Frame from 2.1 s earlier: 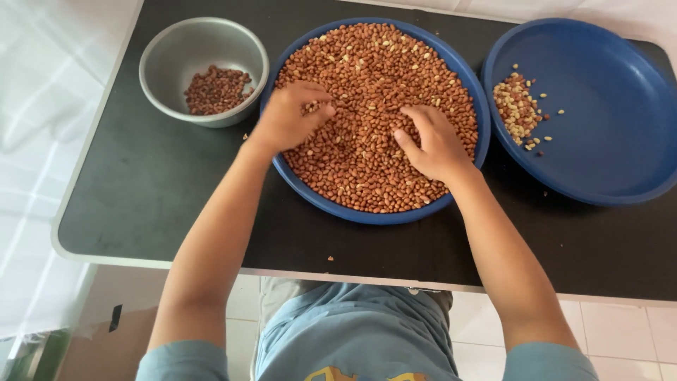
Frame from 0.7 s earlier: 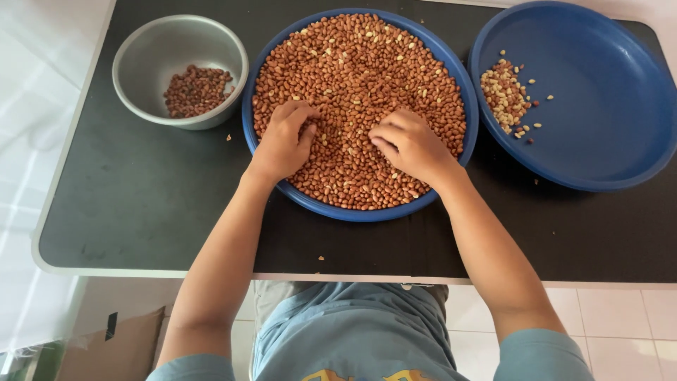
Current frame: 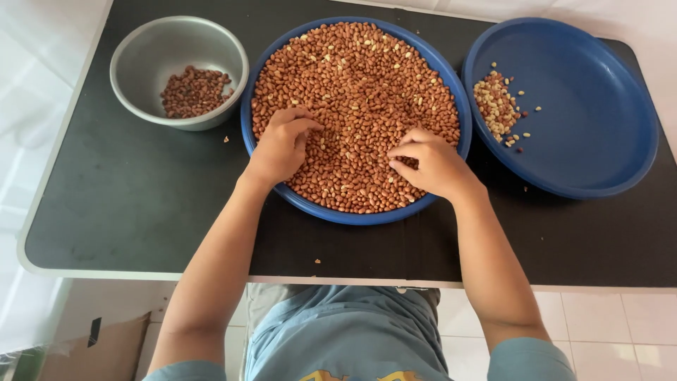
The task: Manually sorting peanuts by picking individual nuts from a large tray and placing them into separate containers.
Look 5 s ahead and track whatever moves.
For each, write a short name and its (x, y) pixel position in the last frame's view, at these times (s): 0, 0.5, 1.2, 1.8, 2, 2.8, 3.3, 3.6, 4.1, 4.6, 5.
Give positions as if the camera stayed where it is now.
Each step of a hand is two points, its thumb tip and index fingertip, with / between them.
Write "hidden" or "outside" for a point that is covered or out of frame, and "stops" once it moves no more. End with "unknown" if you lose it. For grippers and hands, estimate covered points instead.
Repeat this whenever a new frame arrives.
small handful of peanuts: hidden hidden hidden (447, 115) (446, 118) hidden hidden hidden hidden (438, 94) hidden
right hand: (394, 160)/(391, 153) (419, 128)/(405, 127) (373, 165)/(372, 164) (452, 104)/(446, 107) (449, 103)/(443, 109) (419, 102)/(420, 96) (461, 67)/(462, 72) (412, 91)/(404, 87) (351, 155)/(348, 154) (441, 75)/(436, 77) (420, 131)/(416, 124)

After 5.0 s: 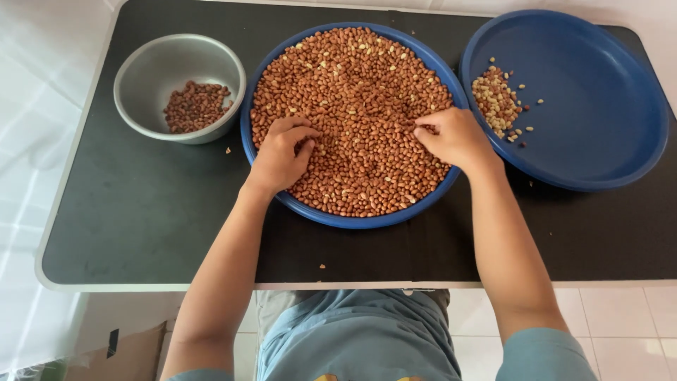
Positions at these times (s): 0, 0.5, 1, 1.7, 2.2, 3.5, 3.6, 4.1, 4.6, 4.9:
left hand: (310, 141)/(317, 135) (341, 162)/(325, 114) (301, 141)/(318, 124) (320, 134)/(316, 121) stops
right hand: (417, 133)/(414, 125) (350, 156)/(349, 143) (430, 118)/(425, 112) (447, 122)/(442, 115) (416, 144)/(402, 140) (413, 130)/(409, 122) (409, 131)/(408, 124) (458, 93)/(446, 93) (407, 122)/(407, 114) (398, 126)/(397, 119)

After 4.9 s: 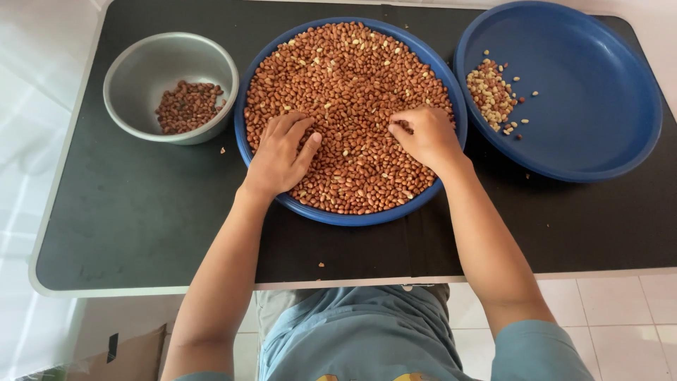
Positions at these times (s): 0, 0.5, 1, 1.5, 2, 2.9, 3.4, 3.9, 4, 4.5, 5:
left hand: (318, 133)/(313, 120) (318, 135)/(313, 121) (319, 135)/(312, 120) (319, 134)/(313, 120) (320, 134)/(313, 120) (321, 136)/(312, 120) (322, 140)/(313, 119) (318, 146)/(313, 119) (313, 145)/(313, 119) (305, 144)/(311, 118) (295, 143)/(313, 119)
right hand: (393, 122)/(391, 115) (383, 152)/(380, 142) (371, 171)/(365, 162) (381, 148)/(379, 146) (373, 158)/(363, 157) (392, 143)/(386, 141) (373, 129)/(367, 121) (351, 132)/(342, 124) (349, 136)/(340, 131) (338, 144)/(331, 133) (351, 167)/(340, 157)

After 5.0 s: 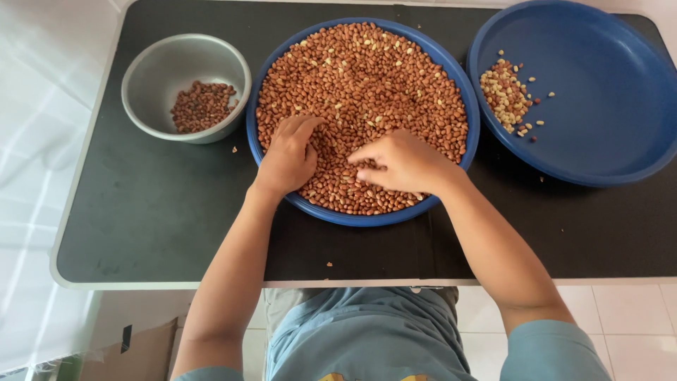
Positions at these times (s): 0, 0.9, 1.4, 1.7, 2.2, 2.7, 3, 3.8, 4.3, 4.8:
left hand: (305, 143)/(323, 119) (306, 145)/(323, 120) (306, 145)/(323, 121) (307, 145)/(324, 121) (308, 145)/(323, 121) (307, 145)/(323, 121) (307, 145)/(324, 122) (340, 151)/(325, 118) (305, 144)/(321, 120) (314, 150)/(320, 116)
right hand: (360, 167)/(350, 157) (377, 177)/(367, 170) (414, 119)/(407, 109) (420, 107)/(402, 102) (380, 141)/(375, 138) (448, 84)/(434, 83) (456, 82)/(444, 76) (363, 159)/(347, 136) (419, 117)/(414, 105) (424, 124)/(421, 114)

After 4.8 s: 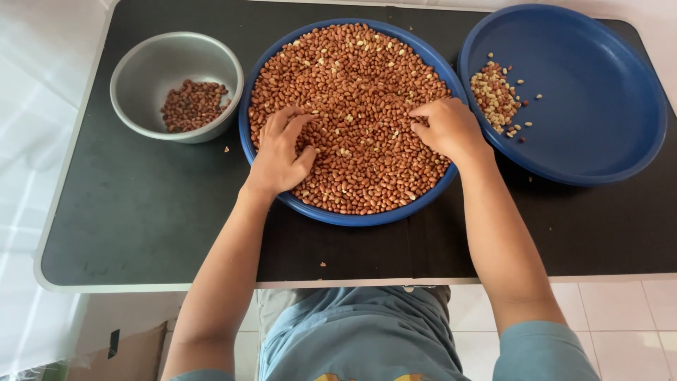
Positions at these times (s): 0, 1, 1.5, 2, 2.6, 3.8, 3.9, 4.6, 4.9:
left hand: (308, 149)/(314, 115) (309, 143)/(314, 118) (300, 144)/(314, 118) (302, 146)/(314, 119) (313, 135)/(314, 120) stops
right hand: (417, 124)/(413, 114) (434, 74)/(420, 81) (394, 112)/(380, 90) (379, 114)/(364, 96) (401, 148)/(389, 137) (380, 171)/(371, 162) (376, 169)/(367, 162) (441, 84)/(440, 105) (561, 40)/(539, 56)

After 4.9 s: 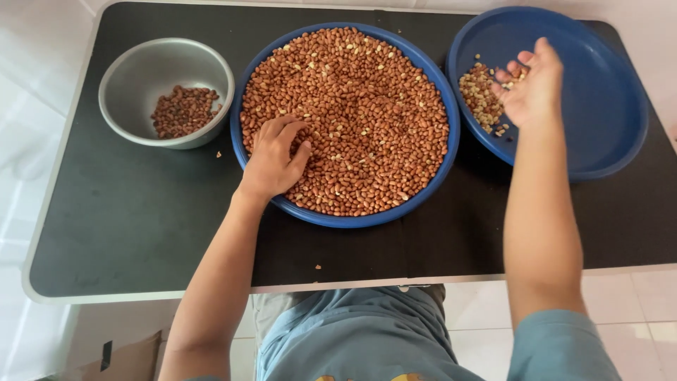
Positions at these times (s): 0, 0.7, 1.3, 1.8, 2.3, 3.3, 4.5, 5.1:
small handful of peanuts: (513, 79) (497, 74) stops
left hand: (307, 143)/(306, 124) (340, 166)/(299, 103) (349, 143)/(343, 83) (344, 118)/(354, 75) (354, 191)/(341, 106) (327, 117)/(311, 89) (322, 47)/(307, 34) (355, 33)/(342, 41)
right hand: (543, 43)/(523, 58) (370, 145)/(407, 97) (346, 126)/(350, 91) (371, 111)/(366, 90) (366, 182)/(363, 112) (384, 124)/(379, 85) (370, 69)/(374, 39) (386, 54)/(361, 41)

